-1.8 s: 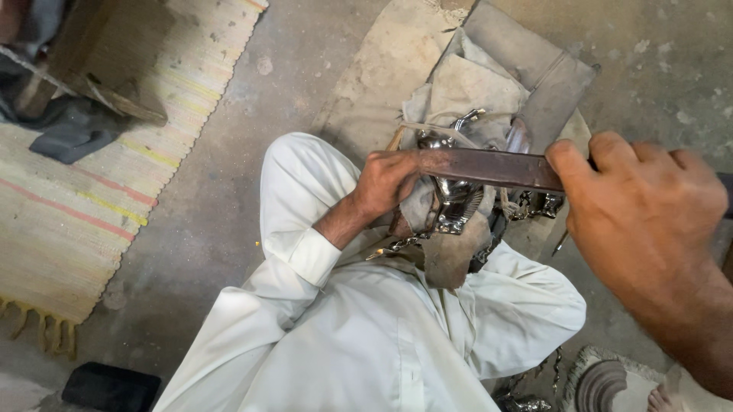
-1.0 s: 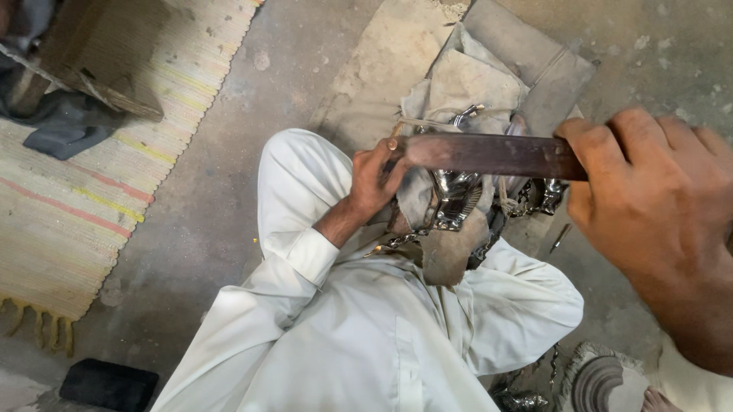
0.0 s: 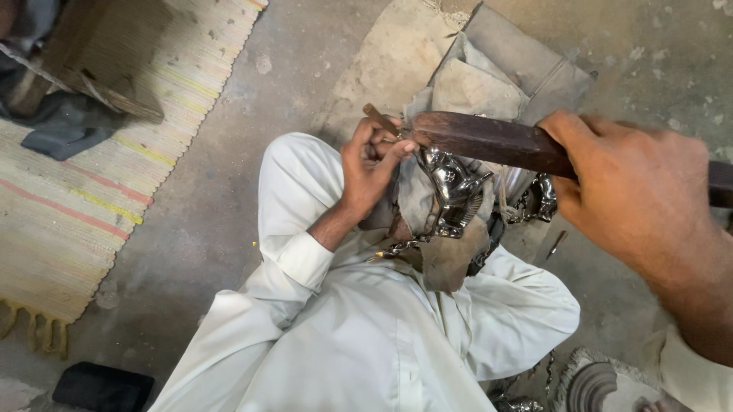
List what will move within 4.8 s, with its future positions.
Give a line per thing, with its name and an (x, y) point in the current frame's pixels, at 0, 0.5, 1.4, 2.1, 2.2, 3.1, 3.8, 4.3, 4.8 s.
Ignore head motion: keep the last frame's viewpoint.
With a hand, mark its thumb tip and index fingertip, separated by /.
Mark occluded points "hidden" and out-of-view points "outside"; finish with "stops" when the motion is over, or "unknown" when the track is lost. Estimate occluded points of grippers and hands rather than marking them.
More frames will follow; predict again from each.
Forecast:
dark wooden mallet stick: (584, 157) (554, 116) (586, 65) (591, 93) (591, 93) (590, 170) (561, 195) (586, 208) (587, 190)
small wooden-handled chisel: (387, 125) (396, 135) (415, 118) (429, 129) (428, 130) (420, 150) (446, 145) (452, 157) (425, 130)
left hand: (410, 139)/(398, 117) (415, 131)/(402, 122) (429, 136)/(422, 115) (433, 143)/(434, 117) (433, 148)/(437, 124) (412, 163)/(437, 150) (440, 161)/(441, 143) (431, 161)/(450, 158) (430, 151)/(426, 130)
right hand: (567, 180)/(562, 140) (521, 136)/(508, 97) (541, 67)/(518, 44) (569, 106)/(555, 62) (572, 114)/(549, 69) (582, 169)/(571, 150) (550, 214)/(563, 189) (582, 209)/(589, 193) (576, 201)/(583, 172)

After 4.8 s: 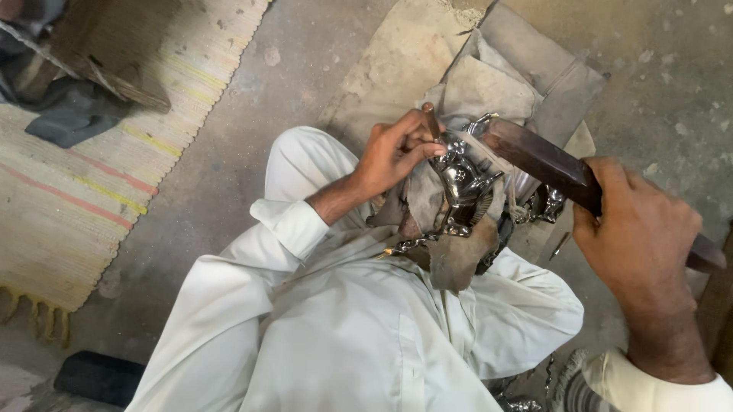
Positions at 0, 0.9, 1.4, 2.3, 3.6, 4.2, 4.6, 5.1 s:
dark wooden mallet stick: (596, 192) (613, 219) (583, 209) (584, 186) (560, 226) (484, 273) (480, 272) (499, 255)
small wooden-handled chisel: (434, 127) (462, 174) (468, 155) (430, 134) (359, 97) outside (257, 120) (426, 123)
left hand: (439, 148)/(435, 127) (420, 171)/(457, 164) (446, 157)/(469, 146) (439, 157)/(430, 133) (376, 113)/(375, 99) outside (272, 128)/(270, 114) (422, 155)/(425, 133)
right hand: (584, 203)/(592, 174) (592, 214)/(596, 193) (575, 215)/(590, 195) (575, 190)/(583, 165) (530, 231)/(541, 219) (474, 254)/(479, 251) (470, 252)/(478, 247) (488, 247)/(489, 237)

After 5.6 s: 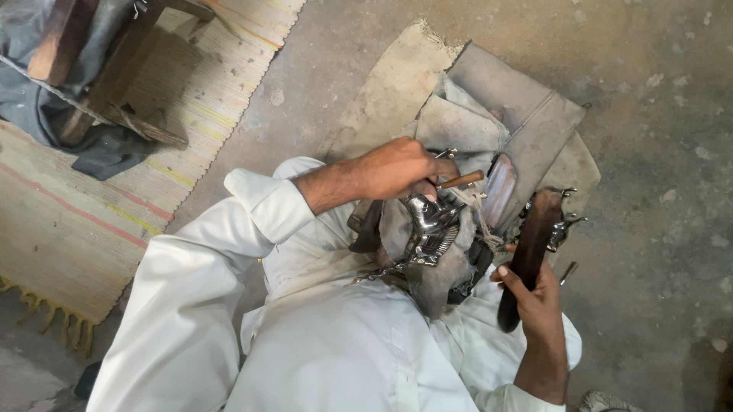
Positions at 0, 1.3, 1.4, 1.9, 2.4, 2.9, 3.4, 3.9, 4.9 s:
dark wooden mallet stick: (527, 257) (525, 223) (541, 223) (537, 204) (599, 167) (540, 178) (563, 188) (547, 195) (553, 171)
small wooden-handled chisel: (455, 182) (458, 185) (460, 182) (456, 174) (431, 161) (411, 169) (435, 168) (454, 176) (436, 160)
left hand: (437, 200)/(449, 177) (437, 198)/(458, 177) (436, 198)/(456, 177) (437, 191)/(449, 171) (426, 184)/(425, 163) (418, 186)/(406, 165) (429, 190)/(429, 166) (438, 194)/(451, 168) (432, 179)/(431, 157)
right hand: (503, 268)/(511, 249) (517, 241)/(540, 225) (519, 241)/(539, 229) (527, 219)/(544, 207) (544, 195)/(567, 183) (526, 176)/(538, 162) (548, 198)/(557, 167) (524, 212)/(545, 200) (546, 184)/(551, 152)

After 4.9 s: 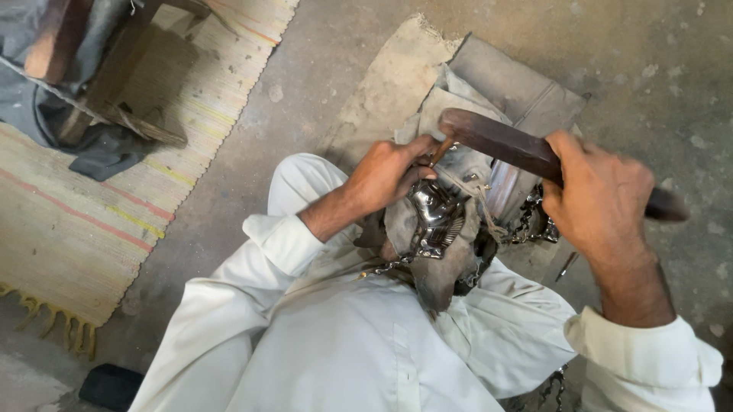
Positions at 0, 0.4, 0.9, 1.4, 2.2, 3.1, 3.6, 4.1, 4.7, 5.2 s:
dark wooden mallet stick: (555, 162) (560, 142) (556, 142) (585, 128) (561, 127) (565, 128) (552, 168) (582, 179) (573, 200) (546, 220)
small wooden-handled chisel: (439, 153) (408, 151) (411, 157) (423, 147) (433, 153) (414, 145) (427, 160) (444, 165) (468, 173) (468, 182)
left hand: (435, 173)/(433, 151) (421, 173)/(405, 156) (423, 175)/(407, 161) (433, 172)/(424, 154) (432, 175)/(425, 153) (425, 166)/(408, 150) (434, 177)/(419, 158) (431, 182)/(437, 161) (449, 184)/(464, 166) (448, 187)/(469, 172)
right hand: (549, 175)/(554, 144) (552, 158)/(557, 131) (530, 142)/(513, 116) (561, 162)/(586, 140) (556, 157)/(563, 116) (527, 139)/(518, 102) (542, 179)/(543, 151) (568, 190)/(566, 156) (559, 227)/(570, 201) (539, 234)/(560, 219)

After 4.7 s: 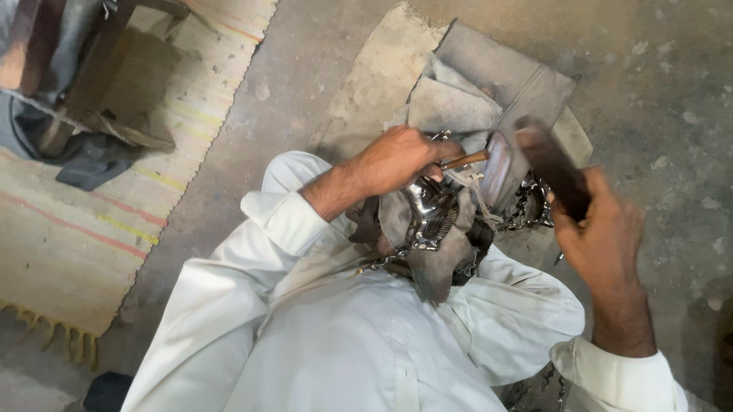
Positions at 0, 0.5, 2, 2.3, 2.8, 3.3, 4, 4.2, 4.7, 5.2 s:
dark wooden mallet stick: (567, 183) (541, 205) (542, 129) (576, 129) (571, 153) (552, 173) (582, 165) (568, 171) (572, 146) (578, 138)
small wooden-handled chisel: (460, 162) (461, 171) (410, 134) (420, 128) (449, 139) (461, 139) (467, 152) (466, 152) (456, 141) (448, 136)
left hand: (442, 174)/(455, 155) (441, 177)/(461, 161) (420, 158)/(404, 138) (426, 157)/(414, 130) (441, 163)/(446, 136) (445, 165)/(456, 140) (445, 173)/(463, 151) (445, 171)/(464, 149) (440, 166)/(454, 143) (437, 162)/(442, 136)
right hand: (554, 211)/(564, 185) (534, 220)/(554, 203) (533, 140)/(545, 124) (548, 139)/(538, 93) (558, 165)/(567, 133) (540, 197)/(558, 181) (555, 199)/(573, 178) (553, 193)/(572, 179) (555, 177)/(575, 161) (561, 157)/(585, 132)

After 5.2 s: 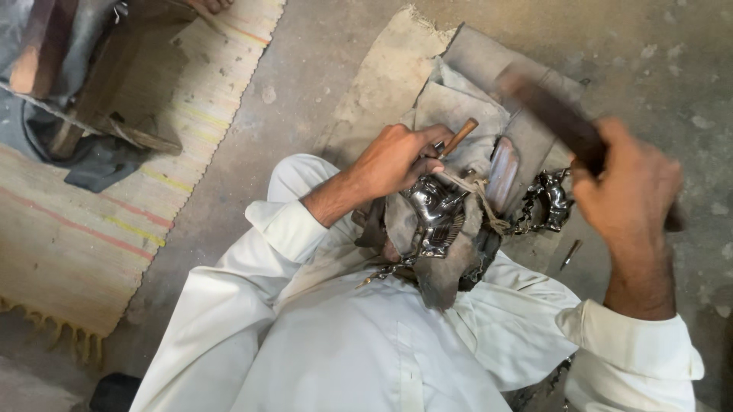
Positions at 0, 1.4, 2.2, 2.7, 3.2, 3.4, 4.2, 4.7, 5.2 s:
dark wooden mallet stick: (586, 143) (574, 165) (581, 152) (530, 250) (495, 279) (500, 278) (524, 156) (547, 170) (523, 220)
small wooden-handled chisel: (455, 141) (462, 156) (452, 146) (364, 154) (382, 154) (383, 158) (400, 177) (378, 158) (404, 166)
left hand: (443, 166)/(449, 140) (452, 183)/(454, 156) (447, 175)/(443, 151) (378, 181)/(375, 159) (396, 181)/(394, 158) (402, 181)/(396, 162) (421, 186)/(407, 178) (400, 172)/(388, 157) (417, 186)/(408, 173)
right hand: (569, 162)/(593, 137) (567, 176)/(576, 146) (562, 164)/(569, 130) (514, 247)/(518, 248) (484, 269)/(487, 271) (494, 261)/(495, 266) (501, 168)/(468, 137) (538, 194)/(535, 155) (501, 240)/(506, 217)

